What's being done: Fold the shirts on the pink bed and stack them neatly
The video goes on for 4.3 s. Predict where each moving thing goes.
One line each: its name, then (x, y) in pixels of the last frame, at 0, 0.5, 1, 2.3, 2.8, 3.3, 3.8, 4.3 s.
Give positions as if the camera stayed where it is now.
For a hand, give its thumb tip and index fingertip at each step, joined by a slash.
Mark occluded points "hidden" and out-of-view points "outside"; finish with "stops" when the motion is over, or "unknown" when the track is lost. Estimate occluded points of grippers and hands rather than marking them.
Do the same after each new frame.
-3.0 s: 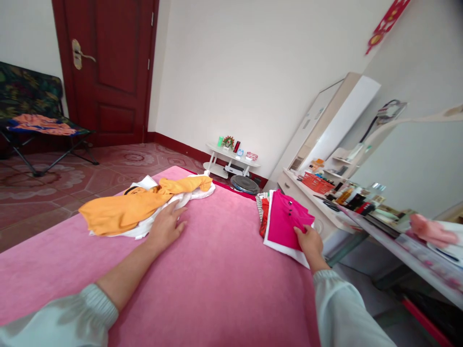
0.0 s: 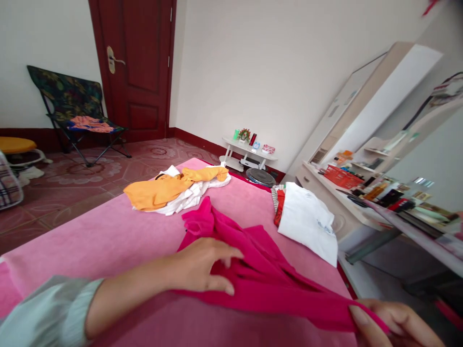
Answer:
magenta shirt: (253, 270) (214, 291) (188, 258) (189, 181) (186, 184) stops
white shirt with blue print: (307, 222) (307, 222) (307, 222) (307, 222) (288, 230) (272, 241) (243, 263) (185, 268)
left hand: (229, 288)/(238, 268) (162, 295)/(183, 256) (155, 249)/(172, 222) (178, 200)/(183, 187) (179, 199)/(183, 187) (165, 192)/(169, 186) (199, 297)/(212, 273) unknown

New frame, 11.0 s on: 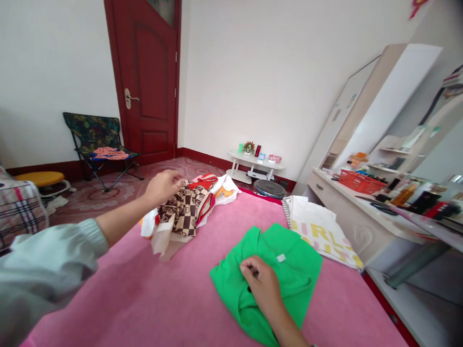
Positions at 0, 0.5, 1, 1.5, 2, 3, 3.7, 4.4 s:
brown checkered shirt with red trim: (184, 207) (191, 208) (197, 201) (187, 212) stops
green shirt: (269, 278) (267, 271) (266, 271) (268, 279) (271, 287) (241, 314) (250, 243) (253, 255)
left hand: (185, 183)/(184, 180) (196, 187)/(191, 186) (216, 198)/(214, 189) (245, 242)/(250, 233) (253, 280)/(254, 277) (228, 290)/(230, 279) (195, 205)/(191, 210) (238, 285)/(236, 245)
right hand: (243, 267)/(242, 272) (243, 264)/(242, 272) (243, 266)/(242, 273) (245, 267)/(243, 272) (277, 266)/(279, 266) (264, 280)/(259, 265) (364, 248)/(367, 252) (284, 251)/(284, 243)

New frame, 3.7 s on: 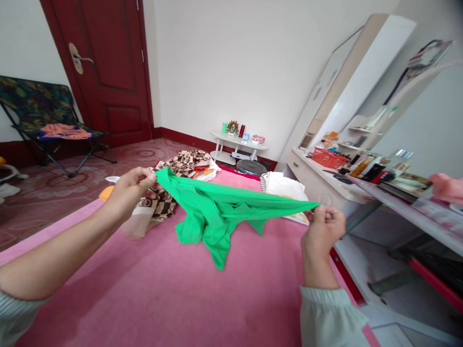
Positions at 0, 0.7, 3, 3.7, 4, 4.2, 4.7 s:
green shirt: (221, 210) (226, 221) (197, 244) (153, 137) (166, 166) (167, 172) (167, 172)
white shirt with yellow and pink letters: (287, 192) (287, 192) (287, 192) (287, 192) (278, 194) (279, 196) (208, 239)
left hand: (162, 177)/(159, 182) (210, 246)/(210, 214) (145, 267)/(158, 241) (134, 169)/(137, 159) (156, 200)/(160, 189) stops
right hand: (316, 205)/(319, 208) (254, 216)/(256, 210) (240, 240)/(242, 225) (242, 141)/(244, 135) (288, 203)/(293, 204) (293, 208)/(296, 211) (198, 288)/(202, 297)

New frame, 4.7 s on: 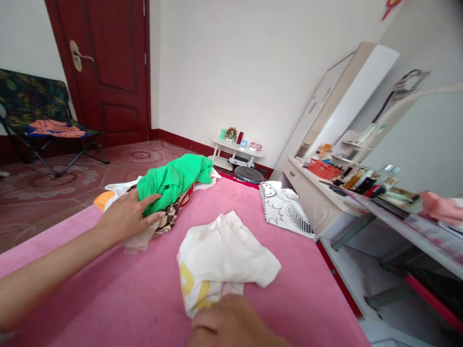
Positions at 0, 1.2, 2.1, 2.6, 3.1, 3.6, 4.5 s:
white shirt with yellow and pink letters: (221, 258) (208, 261) (223, 248) (223, 265) (163, 187) (163, 198) (173, 186)
white shirt with black patterns: (286, 209) (286, 209) (286, 209) (286, 209) (286, 209) (283, 207) (204, 289)
left hand: (160, 210)/(161, 194) (150, 228)/(149, 229) (196, 203)/(195, 189) (173, 309)/(185, 293) unknown
right hand: (206, 310)/(208, 320) (321, 246)/(323, 243) (310, 241)/(309, 239) unknown

